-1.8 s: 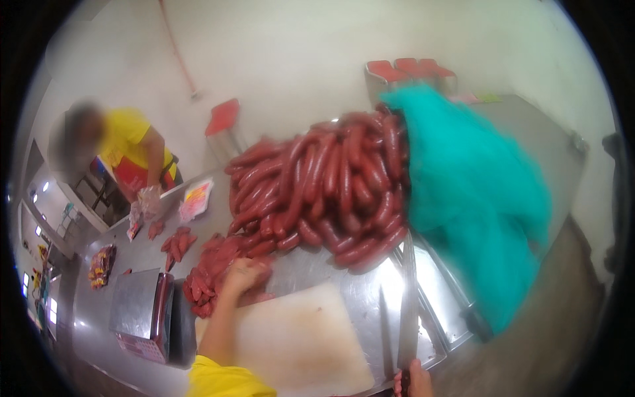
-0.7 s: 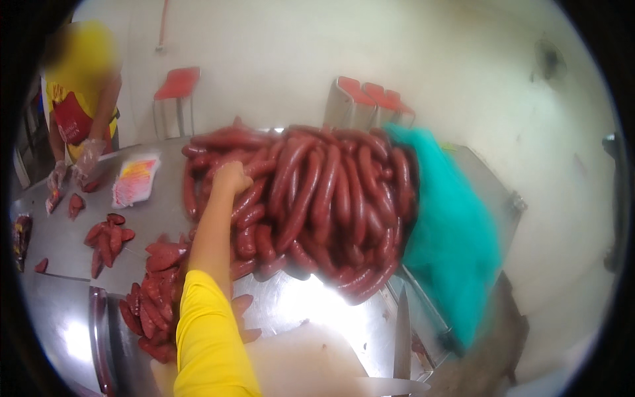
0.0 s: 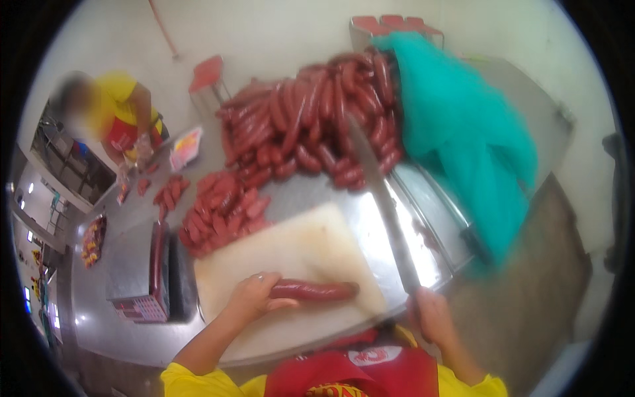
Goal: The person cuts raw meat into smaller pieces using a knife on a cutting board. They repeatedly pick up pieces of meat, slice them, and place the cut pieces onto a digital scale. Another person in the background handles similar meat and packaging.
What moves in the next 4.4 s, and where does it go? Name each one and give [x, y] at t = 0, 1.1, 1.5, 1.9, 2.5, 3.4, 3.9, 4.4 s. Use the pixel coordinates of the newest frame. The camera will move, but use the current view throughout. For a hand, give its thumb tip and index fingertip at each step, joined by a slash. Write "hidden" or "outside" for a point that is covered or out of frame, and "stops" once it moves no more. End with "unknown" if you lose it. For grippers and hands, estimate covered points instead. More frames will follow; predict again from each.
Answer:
long kitchen knife: [389, 218] [299, 292] [354, 301] [323, 300] [310, 300] [329, 313] [330, 316] [296, 311]
long red sausage: [301, 291] [273, 307] stops
left hand: [293, 305]/[277, 279] [311, 309]/[308, 306] [311, 309]/[307, 304] [306, 312]/[301, 309] [300, 312]/[292, 307] [294, 317]/[283, 311] [285, 319]/[274, 315] [273, 321]/[261, 317]
right hand: [420, 288]/[410, 307] [350, 292]/[372, 290] [413, 302]/[440, 301] [382, 305]/[406, 302] [370, 312]/[392, 309] [373, 321]/[403, 321] [382, 329]/[406, 324] [353, 326]/[370, 321]

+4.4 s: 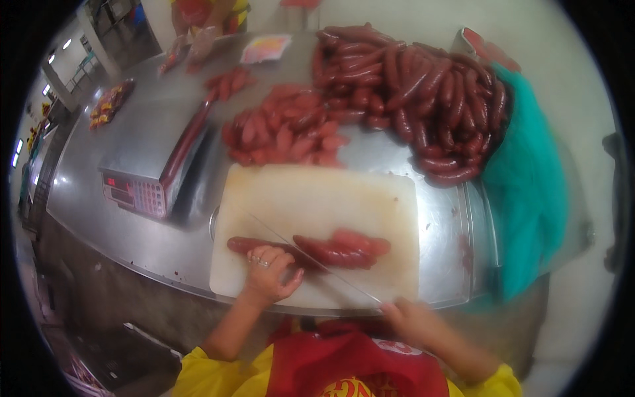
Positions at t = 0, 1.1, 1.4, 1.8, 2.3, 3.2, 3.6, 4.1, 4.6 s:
long kitchen knife: [327, 269] [272, 246] [331, 290] [278, 253] [269, 254] [280, 261] [409, 269] [362, 264] [379, 181]
long red sausage: [303, 253] [302, 251] [303, 250] [302, 249] [303, 250] [306, 248] [336, 251] [309, 216] [270, 118]
left hand: [299, 270]/[291, 262] [283, 270]/[277, 262] [272, 267]/[267, 257] [266, 265]/[260, 257] [260, 264]/[256, 256] [245, 250]/[238, 243] [311, 208]/[313, 203] [330, 217]/[292, 192] [291, 117]/[264, 107]
right hand: [384, 310]/[394, 310] [314, 276]/[330, 279] [391, 329]/[411, 330] [314, 282]/[334, 286] [300, 281]/[318, 289] [327, 284]/[343, 298] [435, 290]/[426, 324] [384, 268]/[393, 304] [398, 205]/[389, 242]

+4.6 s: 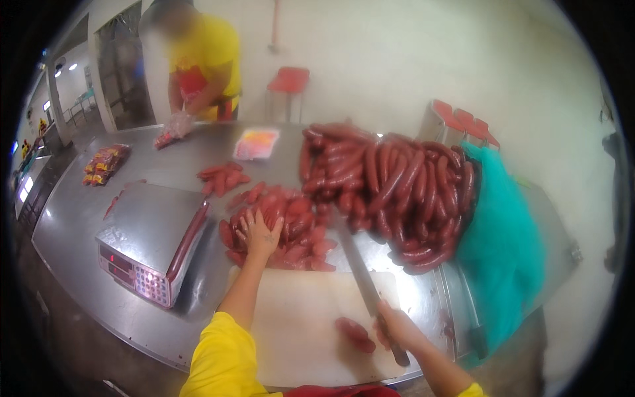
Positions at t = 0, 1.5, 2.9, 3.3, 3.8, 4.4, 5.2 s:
long kitchen knife: [364, 281] [409, 325] [500, 348] [485, 338] [453, 317] [450, 305] [451, 299]
honing steel rod: [471, 308] [471, 308] [481, 314] [470, 331] [436, 319] [420, 320] [405, 322]
left hand: [282, 221]/[257, 209] [262, 183]/[263, 186] [475, 330]/[463, 321] [441, 347]/[436, 351] [389, 373]/[377, 374] [369, 365]/[358, 361] [352, 365]/[339, 358]
right hand: [382, 299]/[376, 328] [410, 373]/[393, 387] [487, 386]/[470, 395] [483, 372]/[480, 377] [464, 357]/[462, 361] [442, 353]/[442, 363] [433, 350]/[435, 355]

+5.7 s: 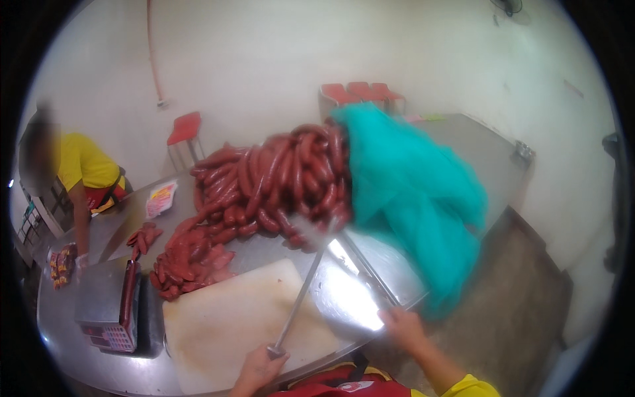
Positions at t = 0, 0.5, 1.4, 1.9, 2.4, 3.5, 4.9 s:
long kitchen knife: [352, 268] [300, 312] [282, 312] [325, 299] [341, 278] [351, 294] [287, 300]
honing steel rod: [302, 296] [315, 286] [315, 290] [302, 283] [288, 274] [329, 289] [442, 272]
left hand: [290, 355]/[281, 354] [293, 354]/[282, 353] [293, 357]/[282, 356] [283, 356]/[273, 355] [274, 349]/[262, 350] [304, 355]/[295, 356] [309, 316]/[316, 321]
right hand: [371, 319]/[384, 325] [351, 341]/[368, 339] [341, 338]/[353, 339] [365, 323]/[372, 325] [377, 309]/[384, 315] [388, 330]/[395, 326] [451, 348]/[447, 344]

